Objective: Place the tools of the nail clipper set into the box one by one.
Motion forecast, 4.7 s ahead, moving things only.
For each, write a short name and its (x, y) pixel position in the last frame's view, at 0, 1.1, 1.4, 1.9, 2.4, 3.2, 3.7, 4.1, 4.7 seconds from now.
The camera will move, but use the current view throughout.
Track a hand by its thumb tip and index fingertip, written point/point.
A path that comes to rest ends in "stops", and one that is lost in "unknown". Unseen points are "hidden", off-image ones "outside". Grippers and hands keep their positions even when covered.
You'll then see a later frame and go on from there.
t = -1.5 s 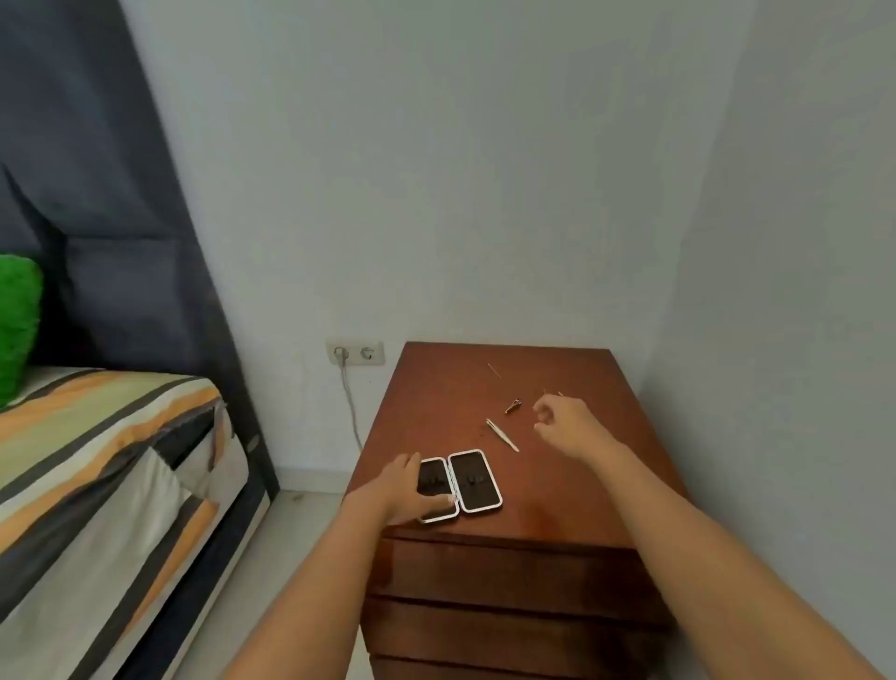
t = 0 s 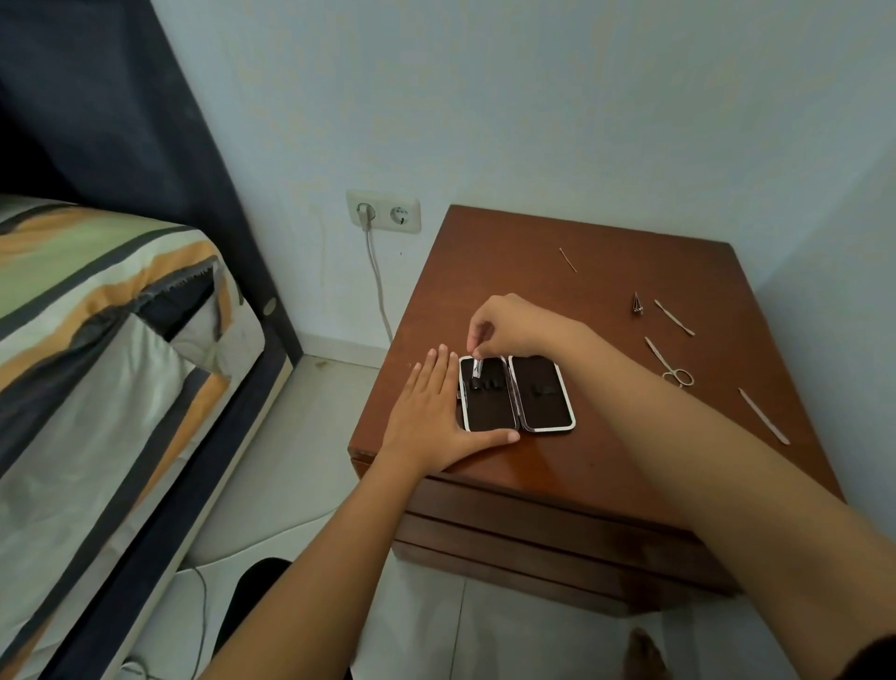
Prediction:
silver nail clipper: (477, 369) (478, 387) stops
silver slanted nail clipper: (637, 304) (637, 304) (639, 299) (601, 293) (504, 346) (497, 384) (503, 391) stops
small nail scissors: (671, 367) (671, 367) (671, 367) (671, 367) (671, 367) (671, 367) (671, 367) (657, 372) (524, 431)
left hand: (517, 429)/(456, 340) (515, 430)/(455, 343) (515, 431)/(455, 341) (515, 429)/(458, 340) (516, 426)/(459, 341) (515, 429)/(458, 343) (515, 432)/(459, 345) (516, 432)/(458, 345) (511, 445)/(466, 368)
right hand: (473, 353)/(471, 353) (489, 354)/(485, 348) (629, 303)/(633, 298) (610, 300)/(601, 302) (507, 346)/(498, 340) (505, 371)/(487, 367) (675, 374)/(678, 370) (666, 376)/(662, 390) (543, 434)/(550, 454)

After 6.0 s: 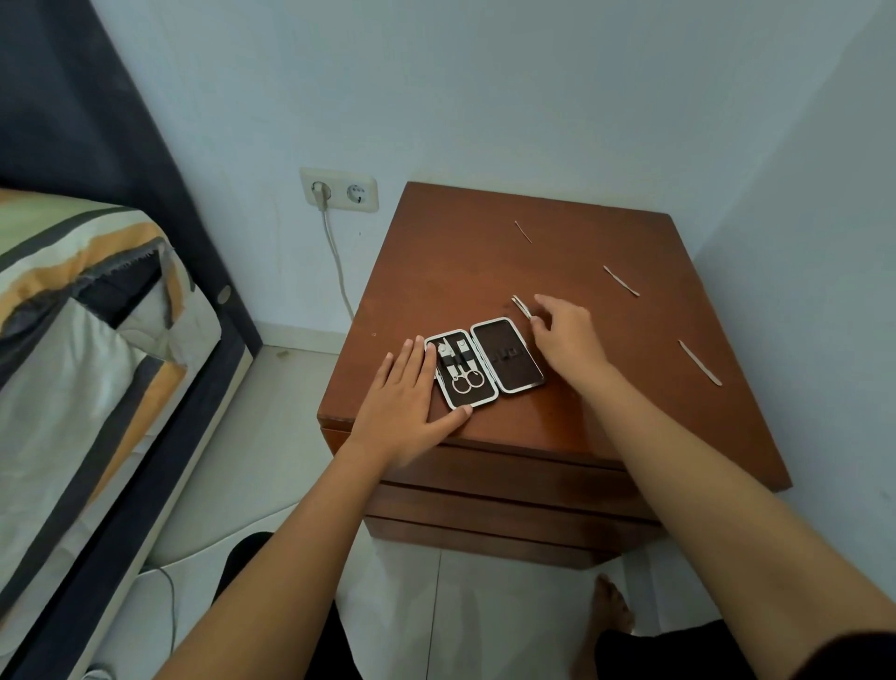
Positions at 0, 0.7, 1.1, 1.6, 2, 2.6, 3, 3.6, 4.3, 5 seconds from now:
silver tweezers: (528, 313) (496, 314) (500, 343) (503, 349) (503, 351) (508, 358) stops
flat metal nail file: (700, 363) (700, 363) (700, 363) (700, 363) (700, 363) (698, 361) (695, 357) (507, 376) (497, 367) (496, 361)
right hand: (537, 318)/(537, 300) (494, 316)/(487, 275) (490, 341)/(488, 310) (503, 361)/(497, 330) (508, 367)/(500, 334) (710, 375)/(721, 372) (708, 368)/(711, 377) (522, 389)/(515, 384) (513, 382)/(507, 370) (604, 310)/(621, 286)

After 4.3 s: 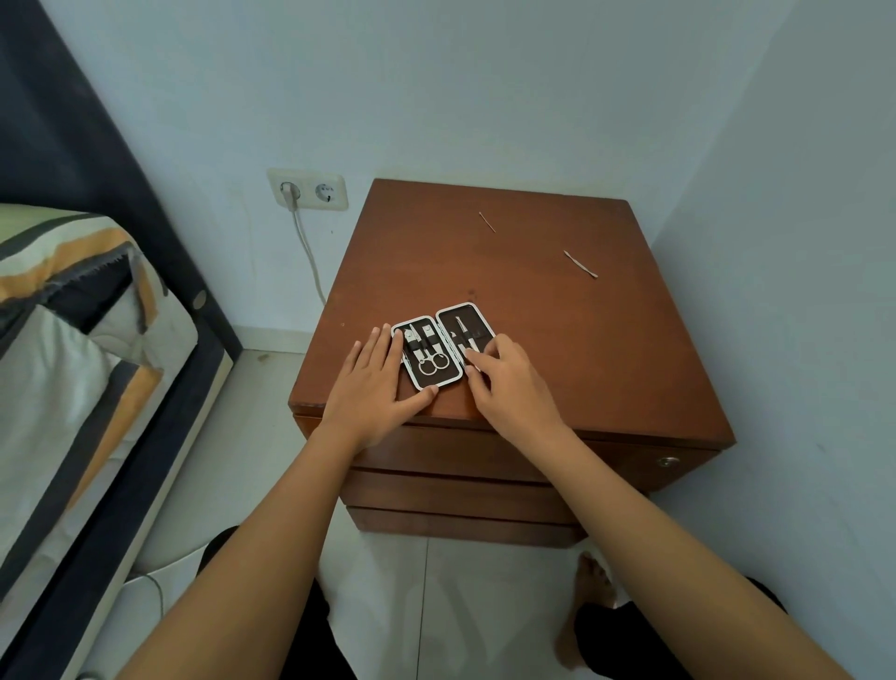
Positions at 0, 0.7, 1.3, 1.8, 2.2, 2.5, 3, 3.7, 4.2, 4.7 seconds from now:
metal cuticle pusher: (580, 264) (578, 263) (536, 329) (537, 342) (534, 343) (496, 347) (487, 339) (486, 337) stops
thin metal ear pick: (487, 222) (487, 222) (487, 222) (487, 222) (487, 222) (487, 222) (487, 222) (487, 222) (487, 222) (490, 245)
right hand: (474, 361)/(469, 351) (563, 292)/(579, 268) (555, 343)/(546, 331) (550, 347)/(553, 348) (552, 344)/(553, 353) (512, 356)/(508, 357) (498, 346)/(493, 345) (508, 347)/(501, 337) (473, 257)/(497, 232) (480, 275)/(494, 253)

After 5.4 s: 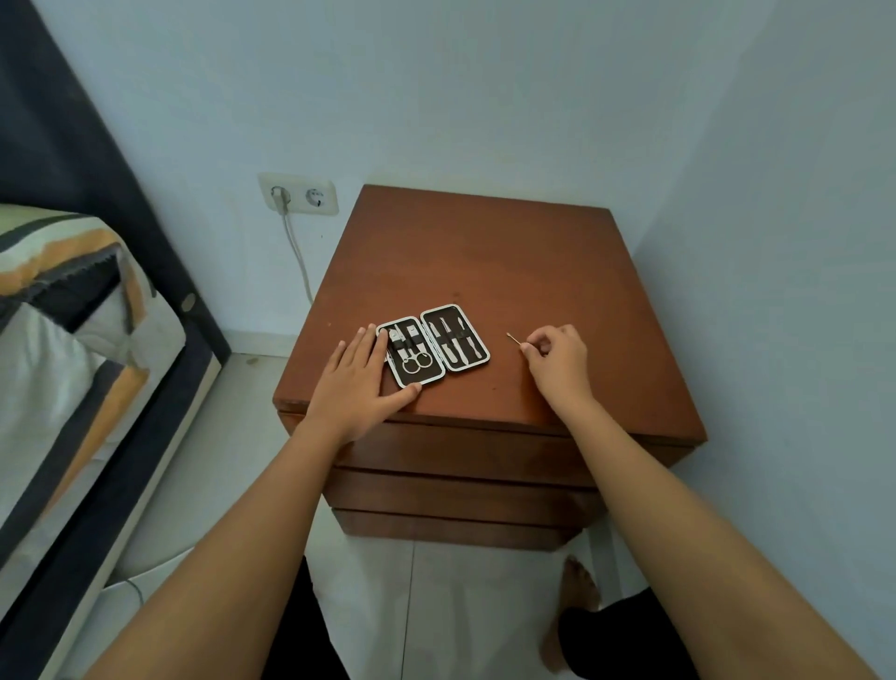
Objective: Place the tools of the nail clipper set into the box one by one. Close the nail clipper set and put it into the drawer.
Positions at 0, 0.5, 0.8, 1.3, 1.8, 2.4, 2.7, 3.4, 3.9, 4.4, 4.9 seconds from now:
checkered manicure case: (434, 346) (432, 345) (433, 345) (432, 347) (432, 346) (433, 347) (432, 347) (432, 346) (433, 345) (461, 359) (464, 360)
thin metal ear pick: (517, 341) (482, 346) (467, 344) (461, 345) (463, 341) (462, 343) (463, 344) (459, 337) (461, 339) hidden hidden
left hand: (417, 384)/(383, 326) (416, 384)/(383, 325) (416, 383)/(383, 325) (417, 384)/(382, 325) (417, 383)/(382, 326) (417, 383)/(383, 326) (417, 382)/(383, 325) (417, 382)/(383, 327) (424, 381)/(383, 321) (446, 375)/(424, 345) (438, 363)/(418, 336)
right hand: (524, 343)/(524, 345) (493, 340)/(489, 351) (478, 344)/(473, 350) (471, 344)/(469, 348) (469, 360)/(465, 339) (474, 366)/(467, 351) (475, 364)/(465, 351) (468, 356)/(461, 335) (488, 344)/(479, 344) (502, 335)/(490, 331) (482, 366)/(482, 354)

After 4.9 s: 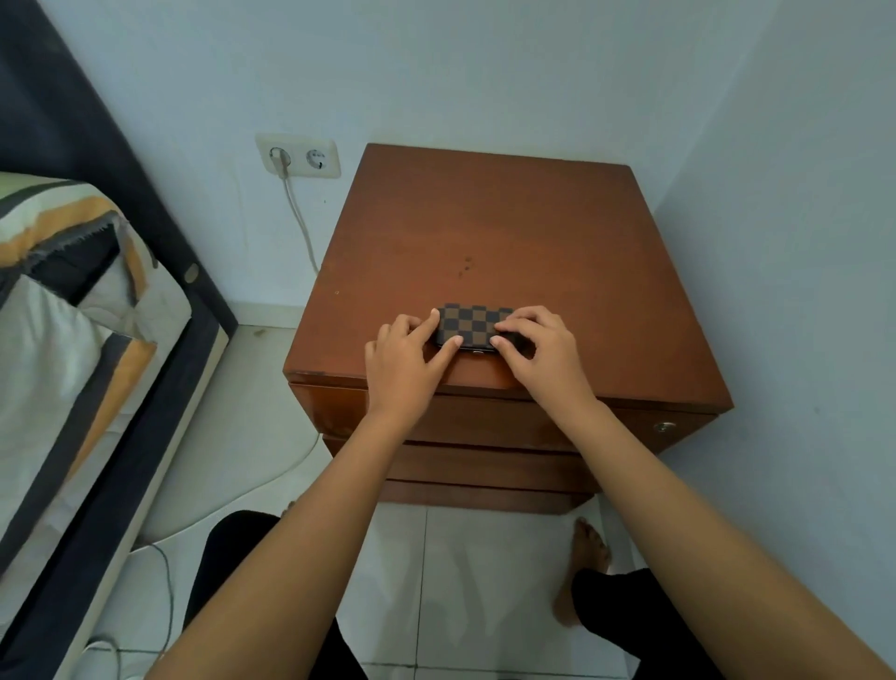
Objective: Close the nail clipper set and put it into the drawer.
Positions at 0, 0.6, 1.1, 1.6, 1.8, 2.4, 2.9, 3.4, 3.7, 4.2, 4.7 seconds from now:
checkered manicure case: (479, 328) (478, 328) (478, 328) (478, 328) (478, 328) (480, 329) (478, 410) (483, 481) (495, 506) (513, 571) (513, 571)
wooden drawer: (493, 419) (493, 419) (492, 453) (494, 588) (491, 594) (504, 584) (504, 584) (504, 584) (504, 584) (496, 585) (493, 499)
left hand: (453, 331)/(431, 303) (288, 378)/(268, 364) (293, 419)/(270, 398) (244, 578)/(221, 540) (246, 581)/(215, 549) (408, 345)/(386, 301) (408, 344)/(388, 307) (404, 354)/(386, 320) (417, 417)/(406, 383) (463, 616)/(462, 580) (458, 499)/(457, 475)
right hand: (498, 334)/(499, 321) (710, 421)/(728, 407) (710, 455)/(735, 441) (776, 620)/(796, 594) (781, 616)/(787, 591) (490, 346)/(491, 298) (458, 442)/(463, 371) (481, 514)/(476, 455) (502, 502)/(497, 470) (542, 622)/(533, 597) (542, 510)/(533, 496)

